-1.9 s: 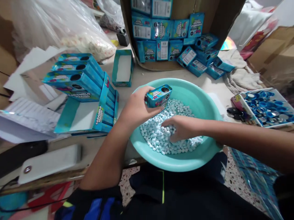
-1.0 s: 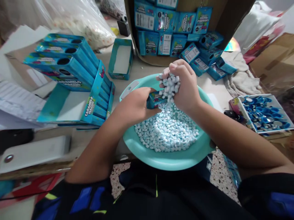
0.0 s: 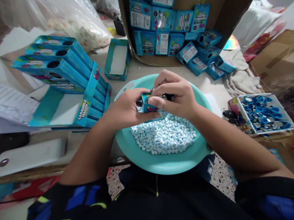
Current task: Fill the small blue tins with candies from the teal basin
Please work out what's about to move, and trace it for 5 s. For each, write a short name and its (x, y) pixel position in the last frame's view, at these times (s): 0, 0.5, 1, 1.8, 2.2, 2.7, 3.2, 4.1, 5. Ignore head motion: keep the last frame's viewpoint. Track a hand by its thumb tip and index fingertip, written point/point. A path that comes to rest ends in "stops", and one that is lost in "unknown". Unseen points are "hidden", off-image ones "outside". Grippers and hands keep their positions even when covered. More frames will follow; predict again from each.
small blue candy tin: (153, 104) (154, 101) (152, 93) (149, 89) (140, 83) (146, 87) (139, 82) (157, 101) (157, 97)
handful of pale blue candies: hidden hidden hidden hidden hidden hidden hidden (181, 77) (162, 95)
left hand: (161, 116)/(157, 99) (161, 114)/(157, 98) (157, 105)/(152, 88) (157, 102)/(149, 83) (151, 91)/(139, 80) (152, 97)/(145, 82) (149, 90)/(136, 72) (158, 112)/(159, 96) (156, 109)/(155, 92)
right hand: (143, 105)/(152, 102) (146, 98)/(164, 95) (164, 75)/(166, 76) (162, 70)/(155, 80) (146, 135)/(153, 113) unknown

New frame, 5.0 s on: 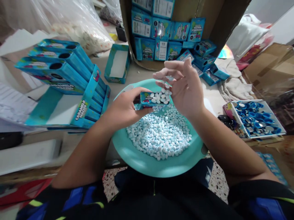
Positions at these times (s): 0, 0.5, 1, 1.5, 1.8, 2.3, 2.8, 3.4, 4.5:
small blue candy tin: (154, 100) (149, 97) stops
handful of pale blue candies: (159, 98) (153, 93) (154, 93) (153, 93) (154, 95) (154, 95) (154, 92) (153, 94) hidden
left hand: (153, 111)/(153, 95) (152, 107)/(148, 91) (152, 106)/(148, 90) (151, 106)/(148, 90) (152, 107)/(149, 92) stops
right hand: (188, 47)/(155, 61) (170, 57)/(156, 60) (190, 49)/(156, 71) (176, 53)/(152, 76) (186, 48)/(152, 74) (170, 80)/(148, 94) (165, 73)/(160, 81) (152, 85)/(155, 86) (153, 87)/(155, 84)

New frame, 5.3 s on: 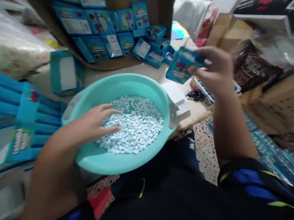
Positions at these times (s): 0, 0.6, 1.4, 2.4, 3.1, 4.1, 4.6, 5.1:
small blue candy tin: (184, 66) (181, 83) (181, 83) (181, 83) (181, 83) (181, 83) (178, 83) (105, 92)
left hand: (119, 126)/(119, 113) (117, 128)/(117, 123) (195, 63)/(188, 63) (190, 77)/(192, 75) (143, 113)/(137, 106) (141, 114)/(142, 114) (139, 114)/(139, 111) (113, 102)/(104, 88)
right hand: (184, 70)/(188, 56) (200, 90)/(208, 79) (193, 89)/(198, 83) (198, 87)/(199, 84) (182, 93)/(185, 82) (189, 90)/(188, 86) (179, 91)/(185, 74) (119, 103)/(116, 62)

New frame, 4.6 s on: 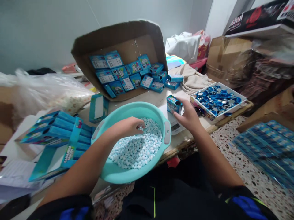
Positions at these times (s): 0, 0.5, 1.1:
small blue candy tin: (174, 105) (118, 120) (113, 122)
left hand: (143, 133)/(144, 131) (121, 127)/(118, 117) (118, 127)/(113, 122)
right hand: (174, 112)/(177, 99) (125, 127)/(125, 101) (140, 170)/(139, 149)

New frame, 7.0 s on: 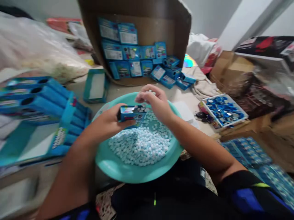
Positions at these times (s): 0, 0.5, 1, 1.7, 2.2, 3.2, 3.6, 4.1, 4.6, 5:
small blue candy tin: hidden (128, 112) (129, 108) (133, 100) (192, 99) (184, 102) (184, 102) (184, 102) (184, 97) (172, 88)
right hand: (140, 93)/(141, 96) (135, 108)/(131, 111) (141, 115)/(140, 116) (142, 103)/(134, 94) (198, 100)/(195, 96) (201, 113)/(200, 106) (205, 112)/(204, 106) (202, 112)/(206, 105) (186, 104)/(185, 91) (166, 96)/(161, 91)

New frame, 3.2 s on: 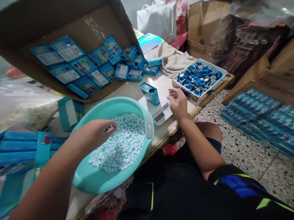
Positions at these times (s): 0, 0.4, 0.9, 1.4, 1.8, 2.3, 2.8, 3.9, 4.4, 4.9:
small blue candy tin: (150, 94) (150, 94) (150, 94) (138, 93) (122, 91) (123, 97) (153, 96) (151, 95) (151, 95) (128, 100)
left hand: (113, 132)/(115, 133) (117, 127)/(118, 126) (125, 129)/(127, 122) (99, 92)/(113, 98) (106, 98)/(123, 101) (112, 98)/(123, 104) (137, 135)/(135, 123) (130, 126)/(130, 126) (129, 112)/(129, 111) (130, 124)/(125, 121)
right hand: (172, 97)/(167, 91) (174, 94)/(173, 88) (168, 97)/(170, 87) (140, 100)/(129, 90) (114, 103)/(109, 101) (123, 102)/(114, 96) (149, 101)/(149, 85) (171, 92)/(169, 90) (151, 104)/(149, 83) (124, 113)/(115, 111)

